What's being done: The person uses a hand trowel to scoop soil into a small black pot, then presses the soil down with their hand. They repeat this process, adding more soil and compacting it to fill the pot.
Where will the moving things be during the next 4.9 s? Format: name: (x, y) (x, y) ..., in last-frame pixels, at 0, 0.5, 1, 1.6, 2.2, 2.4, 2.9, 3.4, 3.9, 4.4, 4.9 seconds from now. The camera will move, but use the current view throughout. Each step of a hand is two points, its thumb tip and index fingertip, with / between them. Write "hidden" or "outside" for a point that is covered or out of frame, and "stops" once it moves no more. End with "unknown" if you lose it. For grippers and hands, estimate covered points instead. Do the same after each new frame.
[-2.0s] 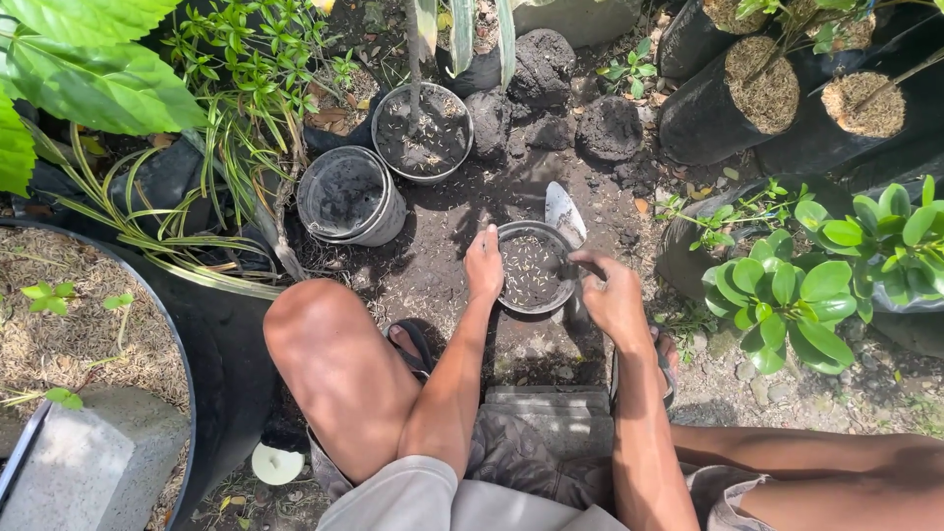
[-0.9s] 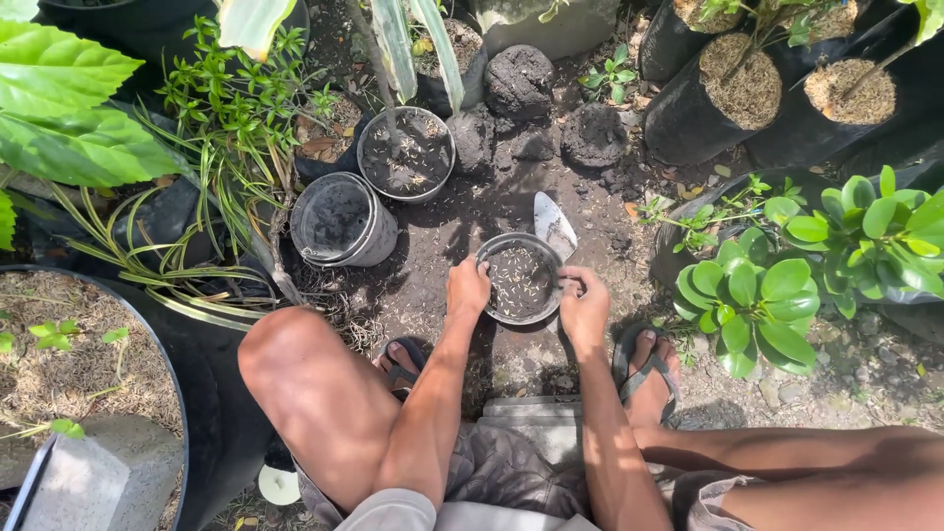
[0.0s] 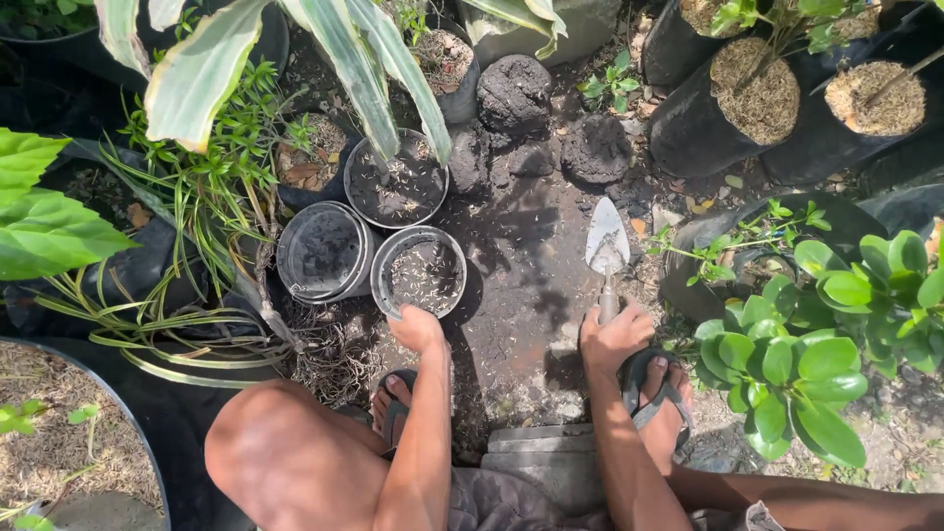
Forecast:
small black plastic pot with soil: (419, 274) (419, 289) (431, 293) (421, 285) stops
metal hand trowel: (608, 254) (612, 253) (612, 253) (603, 256) (590, 302) (663, 278) (665, 246) (645, 250) (572, 294) (625, 296) (583, 290)
small dark clump of soil: (531, 161) (515, 183) (517, 196) (542, 304) (539, 305) (538, 306) (538, 293) (537, 284) (532, 308) (524, 302) (517, 296)
left hand: (407, 308)/(401, 306) (406, 321)/(405, 323) (421, 331)/(401, 339) (410, 319)/(416, 321) (546, 321)/(534, 277) (539, 322)/(534, 286) (551, 307)/(527, 265) (540, 275)/(524, 243) (533, 251)/(523, 224) (559, 282)/(567, 263) (533, 323)/(500, 271)
right hand: (590, 310)/(619, 299) (513, 199)/(536, 164) (554, 182)/(533, 173) (576, 298)/(591, 281) (587, 347)/(607, 343) (626, 326)/(645, 307) (645, 281)/(665, 263) (630, 296)/(648, 272) (594, 341)/(597, 305) (596, 347)/(619, 328) (574, 332)/(581, 323)

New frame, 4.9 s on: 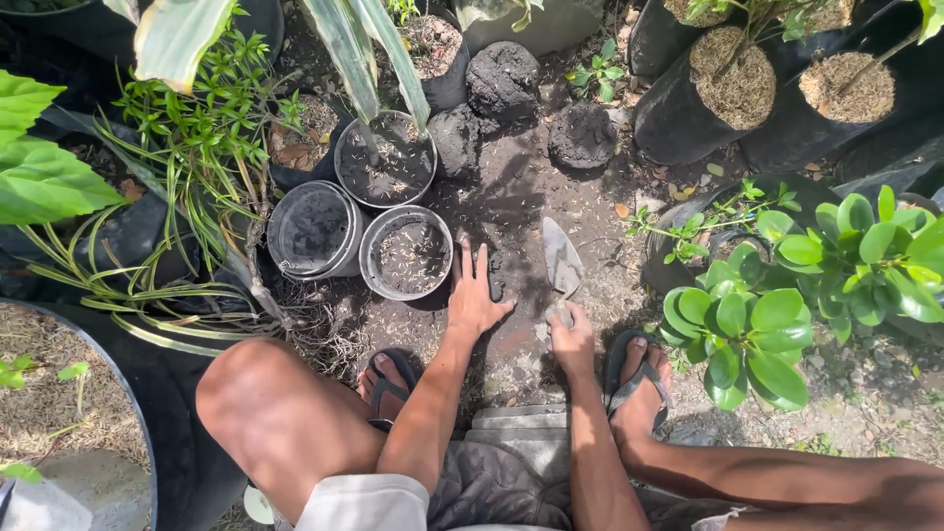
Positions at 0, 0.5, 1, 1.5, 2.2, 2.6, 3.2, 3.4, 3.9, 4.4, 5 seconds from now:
metal hand trowel: (562, 270) (577, 263) (605, 272) (605, 260) (528, 262) (531, 262) (509, 292) (531, 270) (534, 268) (511, 281) (548, 258)
left hand: (513, 301)/(482, 250) (503, 305)/(520, 259) (511, 271)/(486, 243) (510, 300)/(492, 260) (488, 296)/(471, 268) (492, 301)/(478, 273) (483, 303)/(475, 276) stops
right hand: (552, 313)/(560, 306) (561, 307)/(579, 297) (575, 314)/(595, 304) (557, 300)/(570, 300) (504, 309)/(510, 323) (508, 309)/(510, 331) (489, 330)/(495, 350) (497, 313)/(498, 334) (505, 313)/(508, 329) (503, 309)/(509, 332) (514, 302)/(515, 321)

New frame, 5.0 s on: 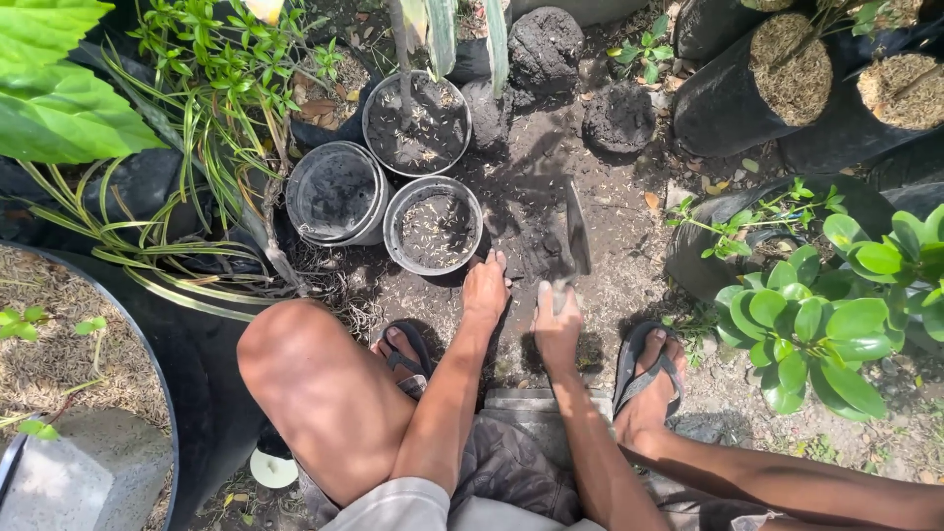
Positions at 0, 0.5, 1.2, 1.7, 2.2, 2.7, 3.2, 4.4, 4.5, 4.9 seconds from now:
metal hand trowel: (575, 240) (543, 254) (568, 249) (568, 242) (552, 261) (579, 244) (591, 256) (569, 267) (597, 247) (601, 263)
left hand: (500, 282)/(492, 257) (501, 282)/(494, 257) (499, 282)/(492, 257) (501, 281)/(493, 256) (500, 279)/(493, 255) (501, 280)/(494, 255) (501, 285)/(494, 259) (515, 283)/(494, 248) (508, 274)/(493, 249) (525, 297)/(536, 264)
right hand: (537, 283)/(535, 301) (526, 295)/(528, 317) (535, 293)/(537, 314) (539, 287)/(544, 305) (536, 289)/(541, 310) (548, 293)/(546, 312) (550, 299)/(550, 314) (550, 299)/(545, 326) (573, 289)/(559, 317) (579, 301)/(572, 325)

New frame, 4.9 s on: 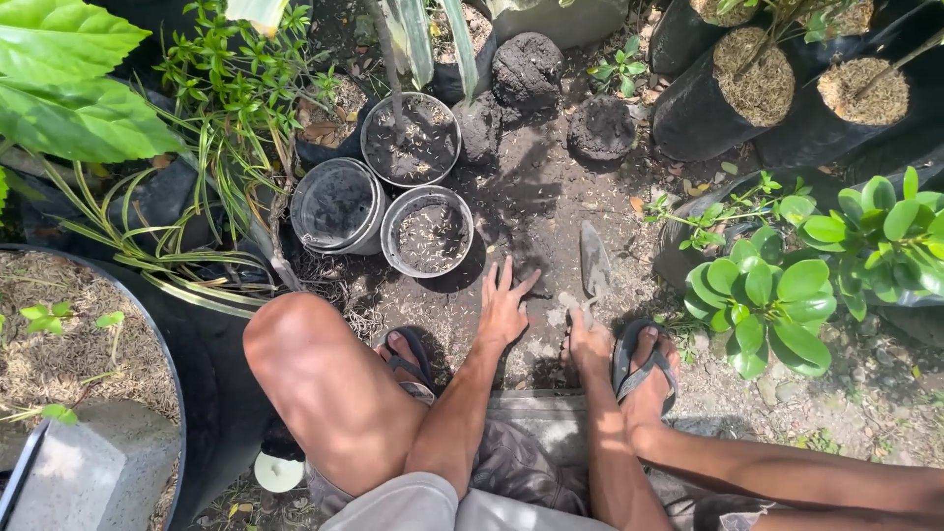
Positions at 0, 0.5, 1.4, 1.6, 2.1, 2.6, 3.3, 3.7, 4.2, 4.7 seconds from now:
metal hand trowel: (593, 270) (531, 274) (563, 238) (522, 287) (554, 256) (523, 286) (539, 266) (535, 282) (550, 264) (568, 261)
left hand: (522, 304)/(531, 272) (495, 286)/(501, 271) (502, 290)/(511, 279) (488, 287)/(496, 275) (489, 286)/(498, 274) (494, 290)/(501, 281) (502, 292)/(508, 285) (504, 291)/(511, 283) stops
right hand: (573, 307)/(568, 331) (524, 307)/(522, 334) (536, 287)/(528, 310) (512, 319)/(513, 345) (530, 303)/(526, 329) (514, 323)/(516, 350) (519, 312)/(515, 338) (523, 318)/(527, 336) (530, 310)/(531, 329) (538, 309)/(540, 322)

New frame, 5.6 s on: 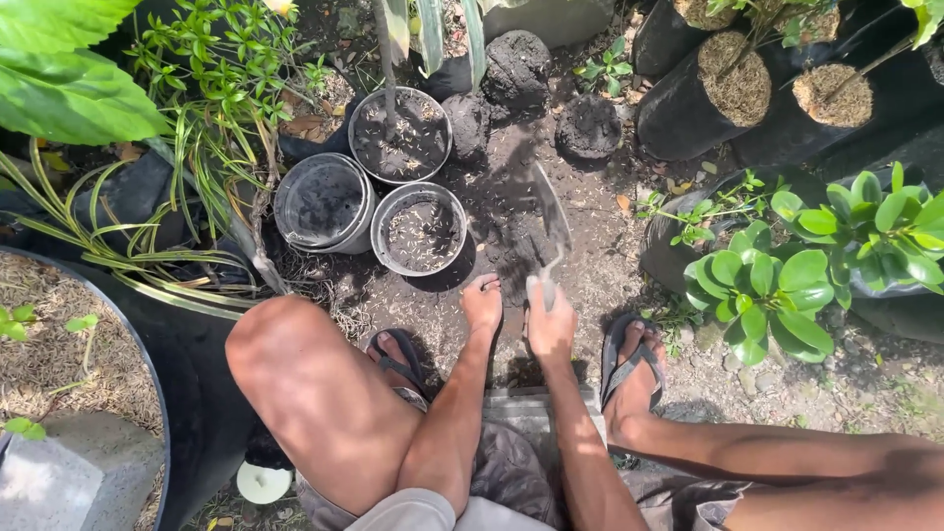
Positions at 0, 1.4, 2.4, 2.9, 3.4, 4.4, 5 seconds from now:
metal hand trowel: (552, 226) (533, 272) (588, 181) (569, 179) (591, 211) (527, 277) (584, 221)
left hand: (493, 284)/(499, 274) (493, 279)/(499, 269) (478, 282)/(486, 271) (469, 284)/(477, 274) (476, 282)/(486, 273) (484, 278)/(493, 270) (491, 277)/(499, 268)
right hand: (534, 284)/(531, 306) (530, 305)/(531, 323) (547, 257)/(536, 280) (537, 260)/(529, 282) (532, 281)/(537, 290) (517, 350)/(518, 360) (537, 307)/(546, 308)

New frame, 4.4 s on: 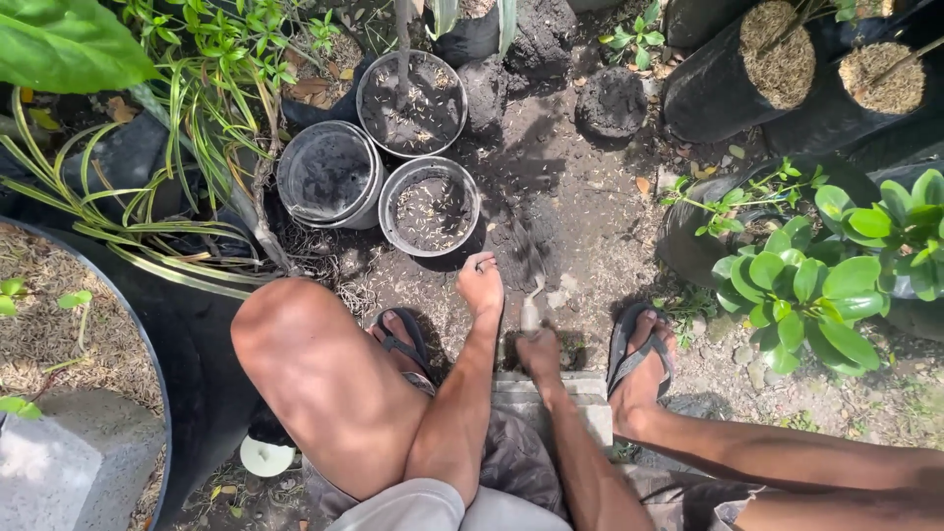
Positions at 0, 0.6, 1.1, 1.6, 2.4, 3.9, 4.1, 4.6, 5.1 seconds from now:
metal hand trowel: (529, 265) (592, 209) (544, 266) (603, 233) (560, 270) (567, 231) (570, 214) (462, 197) (583, 229)
left hand: (484, 264)/(494, 255) (492, 264)/(501, 255) (512, 252)/(515, 223) (515, 240)/(513, 216) (539, 249)/(521, 218) (517, 221)/(499, 190) (445, 211)/(403, 188) (370, 228)/(371, 216) (409, 163)/(399, 147)
right hand: (516, 340)/(517, 350) (539, 297)/(548, 298) (524, 342)/(525, 343) (608, 276)/(611, 280) (556, 308)/(562, 310) (575, 261)/(569, 268) (571, 248)/(569, 252) (503, 249)/(510, 240) (560, 269)/(576, 269)

